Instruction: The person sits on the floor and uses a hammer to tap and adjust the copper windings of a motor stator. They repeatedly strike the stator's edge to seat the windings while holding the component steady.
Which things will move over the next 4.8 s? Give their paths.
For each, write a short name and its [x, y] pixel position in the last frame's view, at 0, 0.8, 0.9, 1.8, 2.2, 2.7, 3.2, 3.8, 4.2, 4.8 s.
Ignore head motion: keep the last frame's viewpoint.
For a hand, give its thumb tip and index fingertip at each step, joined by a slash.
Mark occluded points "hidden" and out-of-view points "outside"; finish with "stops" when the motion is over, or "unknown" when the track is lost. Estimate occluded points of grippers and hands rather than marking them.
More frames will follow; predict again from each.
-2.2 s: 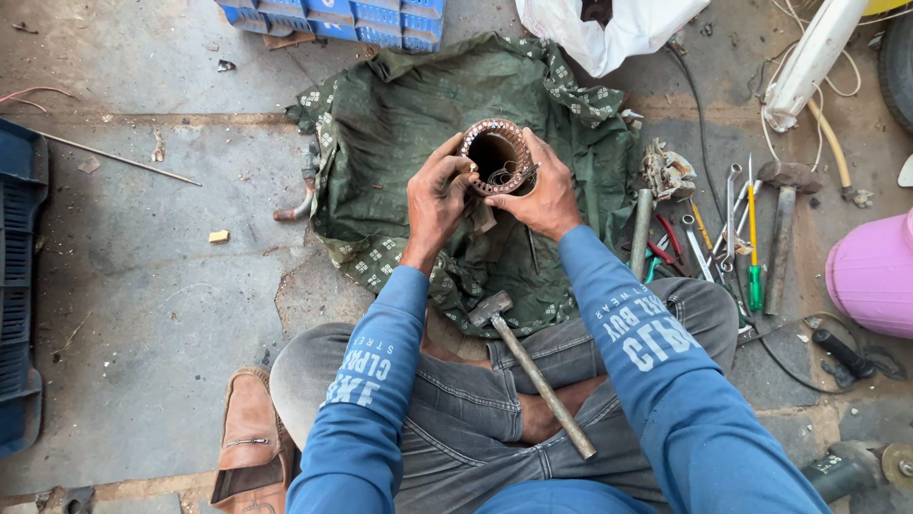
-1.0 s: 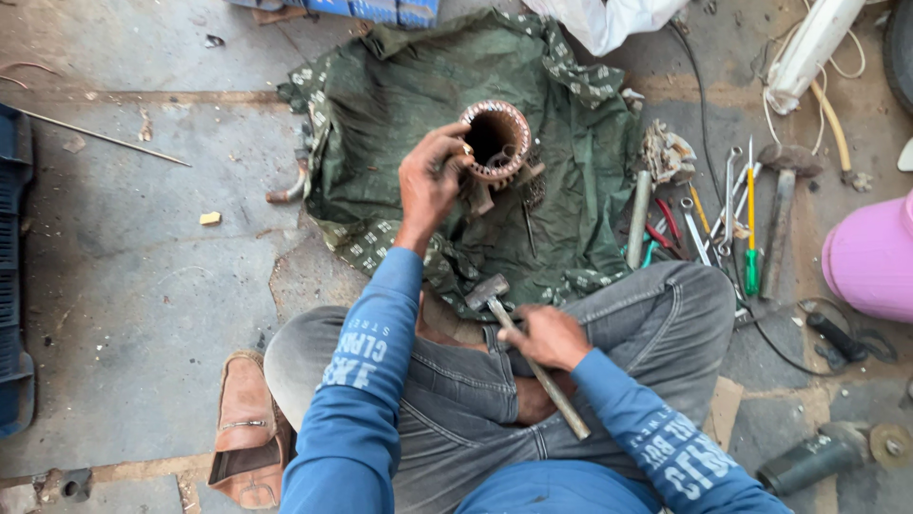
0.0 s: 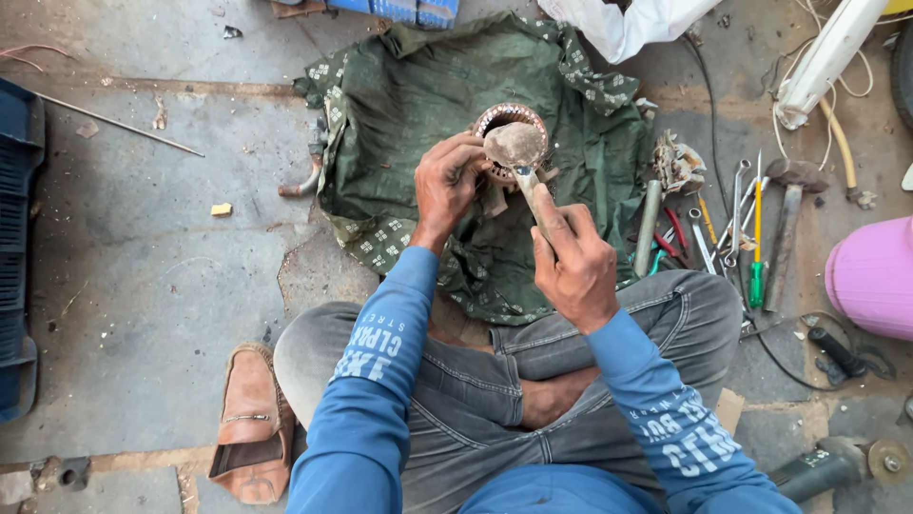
small sledge hammer with metal handle: [544, 210] [599, 222] [595, 209] [560, 199] [561, 198] [571, 216] [586, 244] [550, 221] [548, 230] [530, 349]
right hand: [537, 233]/[538, 188] [580, 225]/[587, 210] [584, 201]/[590, 186] [549, 184]/[550, 169] [549, 185]/[550, 169] [559, 204]/[562, 186] [568, 243]/[575, 218] [527, 225]/[537, 182] [526, 231]/[540, 191] [512, 329]/[513, 315]

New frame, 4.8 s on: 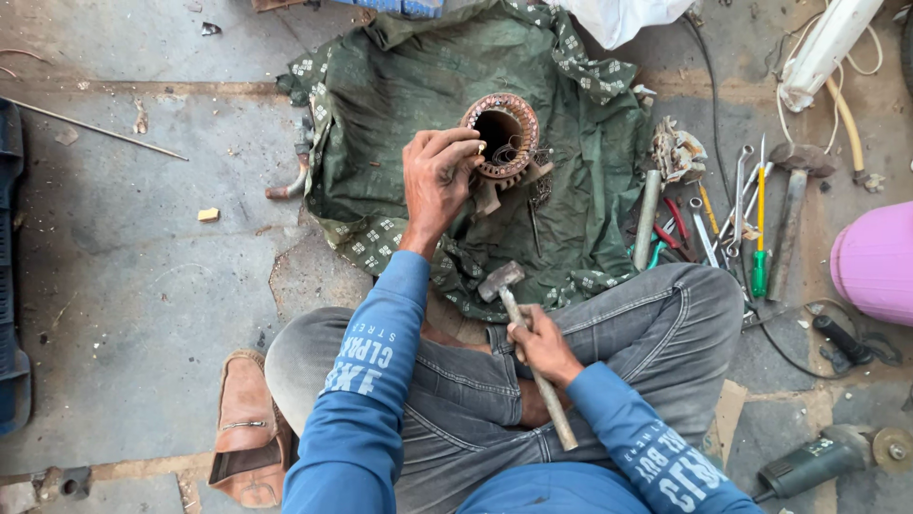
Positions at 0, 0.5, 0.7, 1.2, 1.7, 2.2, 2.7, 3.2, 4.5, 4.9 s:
left hand: [479, 159]/[479, 145] [479, 156]/[480, 140] [477, 152]/[479, 138] [480, 150]/[478, 135] [476, 152]/[473, 132] [480, 155]/[475, 141] [477, 155]/[472, 144] [476, 157]/[477, 149] [473, 149]/[477, 122] [475, 147]/[477, 131]
right hand: [509, 326]/[509, 311] [532, 205]/[589, 127] [495, 191]/[549, 87] [498, 186]/[532, 100] [499, 184]/[530, 100] [498, 186]/[530, 99] [498, 187]/[529, 98] [505, 188]/[538, 96] [509, 329]/[509, 310] [505, 335]/[510, 315]

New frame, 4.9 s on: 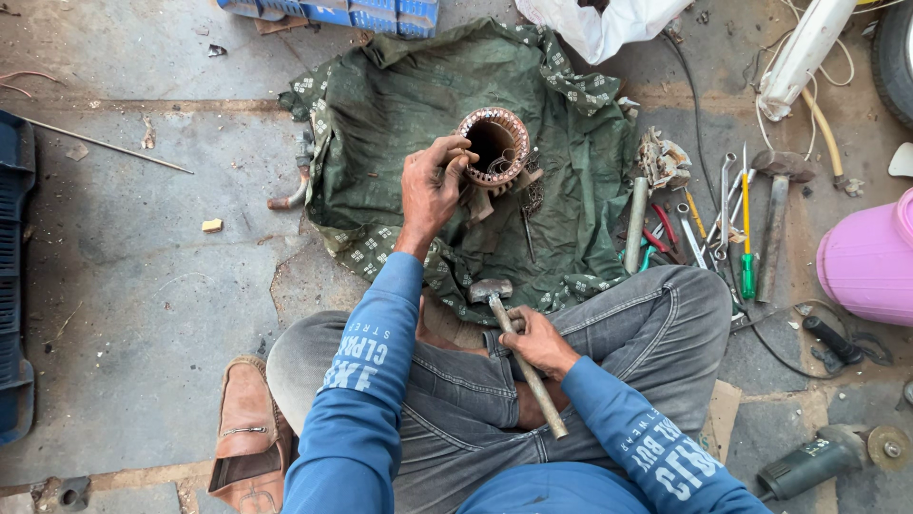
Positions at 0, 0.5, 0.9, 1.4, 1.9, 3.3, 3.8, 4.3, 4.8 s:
small sledge hammer with metal handle: [516, 348] [515, 350] [515, 351] [520, 343] [524, 351] [516, 211] [527, 220] [523, 345] [529, 341]
left hand: [465, 156]/[466, 141] [466, 159]/[466, 144] [463, 160]/[464, 148] [469, 160]/[470, 152] [465, 159]/[467, 155] [471, 170]/[468, 159] [468, 173]/[474, 164] [460, 156]/[463, 149] [461, 154]/[461, 150]
right hand: [500, 339]/[504, 321] [500, 341]/[504, 321] [499, 341]/[503, 322] [497, 323]/[497, 326] [501, 331]/[499, 334] [510, 227]/[510, 177] [519, 235]/[524, 187] [503, 330]/[505, 319] [495, 206]/[542, 130]

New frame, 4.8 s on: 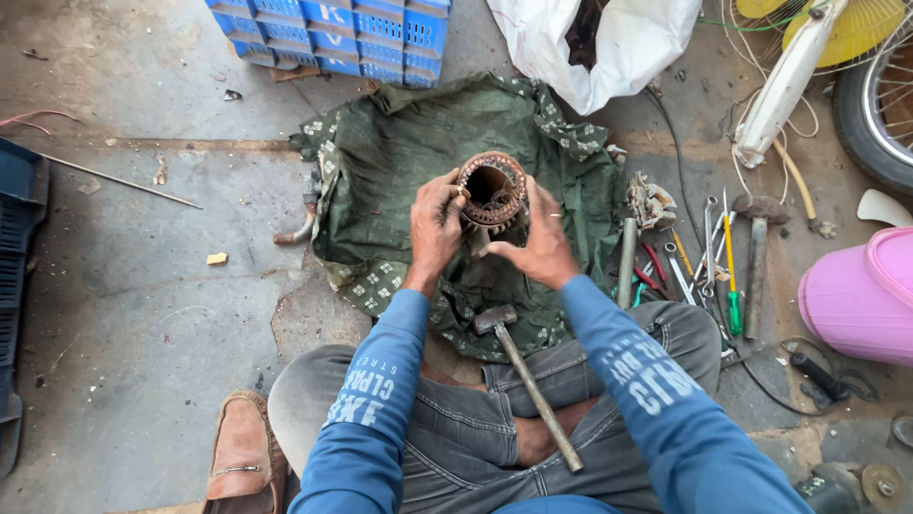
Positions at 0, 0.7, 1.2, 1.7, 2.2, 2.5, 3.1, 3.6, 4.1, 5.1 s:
thin metal punch rod: [462, 191] [459, 186] [452, 183] [451, 185] [451, 185] [445, 183] [449, 188] [444, 187] [443, 190] [475, 207]
left hand: [461, 197]/[461, 193] [460, 194]/[461, 175] [453, 189]/[454, 184] [451, 190]/[451, 186] [450, 191]/[450, 188] [446, 188]/[449, 185] [448, 192]/[449, 192] [445, 194]/[448, 195] [441, 194]/[445, 200] [471, 206]/[467, 195]
right hand: [492, 246]/[537, 176] [496, 221]/[532, 166] [489, 232]/[525, 170] [487, 232]/[517, 172] [486, 233]/[522, 163] [488, 231]/[521, 160] [489, 234]/[520, 161] [491, 236]/[520, 163] [486, 233]/[516, 161] [484, 232]/[516, 163]

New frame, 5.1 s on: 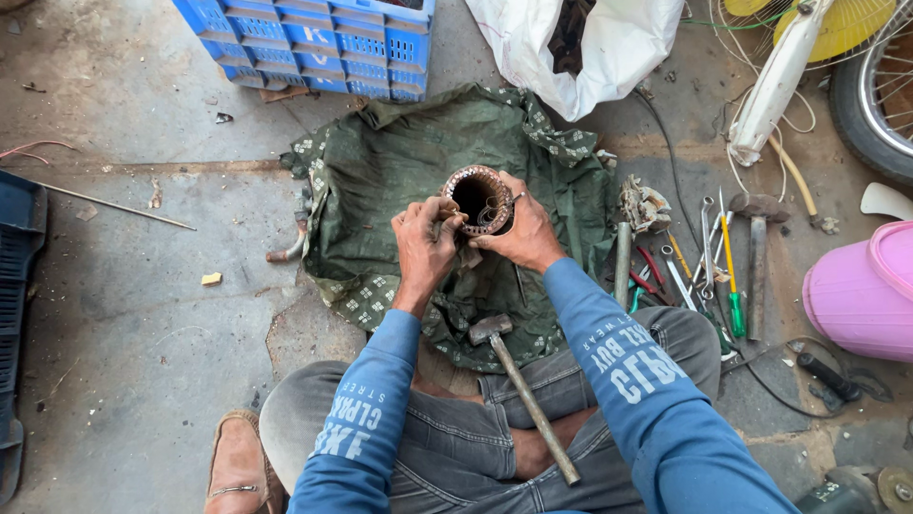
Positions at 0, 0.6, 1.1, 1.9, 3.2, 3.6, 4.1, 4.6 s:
small sledge hammer with metal handle: [522, 391] [522, 391] [522, 391] [522, 391] [522, 285] [517, 285] [537, 307] [542, 315]
left hand: [458, 216]/[453, 206] [462, 221]/[459, 214] [465, 227]/[465, 218] stops
right hand: [474, 242]/[503, 171] [474, 242]/[503, 172] [474, 242]/[504, 171] [475, 243]/[511, 168] [504, 280]/[502, 237] [501, 282]/[496, 241] [520, 302]/[527, 261] [527, 309]/[533, 268]

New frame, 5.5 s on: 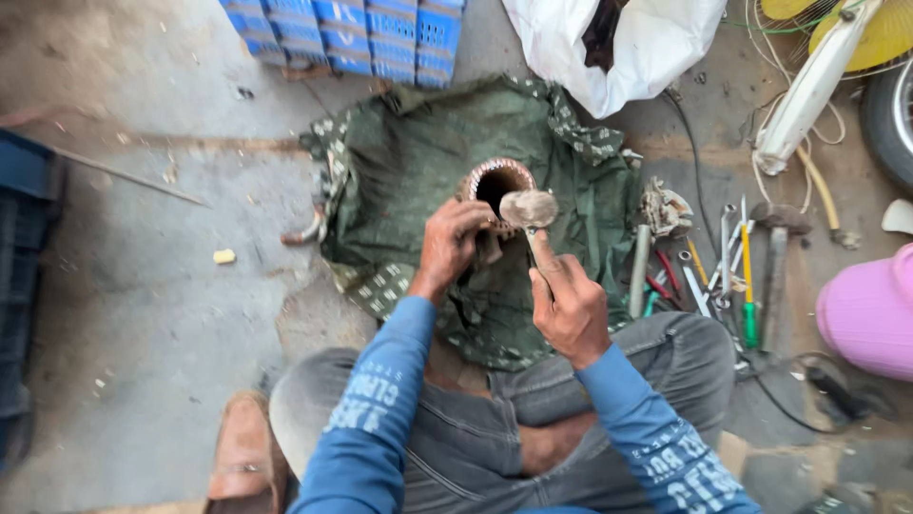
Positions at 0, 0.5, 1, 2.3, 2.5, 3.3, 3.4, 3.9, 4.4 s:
small sledge hammer with metal handle: [549, 271] [538, 288] [552, 293] [545, 269] [547, 276] [536, 279] [539, 273] [544, 273] [540, 285]
left hand: [478, 226]/[490, 215] [477, 228]/[492, 216] [484, 224]/[490, 216] [487, 225]/[491, 214] [487, 230]/[493, 218] [492, 238]/[462, 168] [488, 237]/[461, 166] [483, 233]/[470, 168] [483, 232]/[473, 176]
right hand: [536, 274]/[536, 232] [522, 280]/[521, 245] [536, 291]/[545, 252] [529, 270]/[528, 229] [529, 274]/[534, 236] [522, 277]/[519, 239] [525, 274]/[523, 233] [526, 271]/[528, 233] [525, 272]/[526, 241]

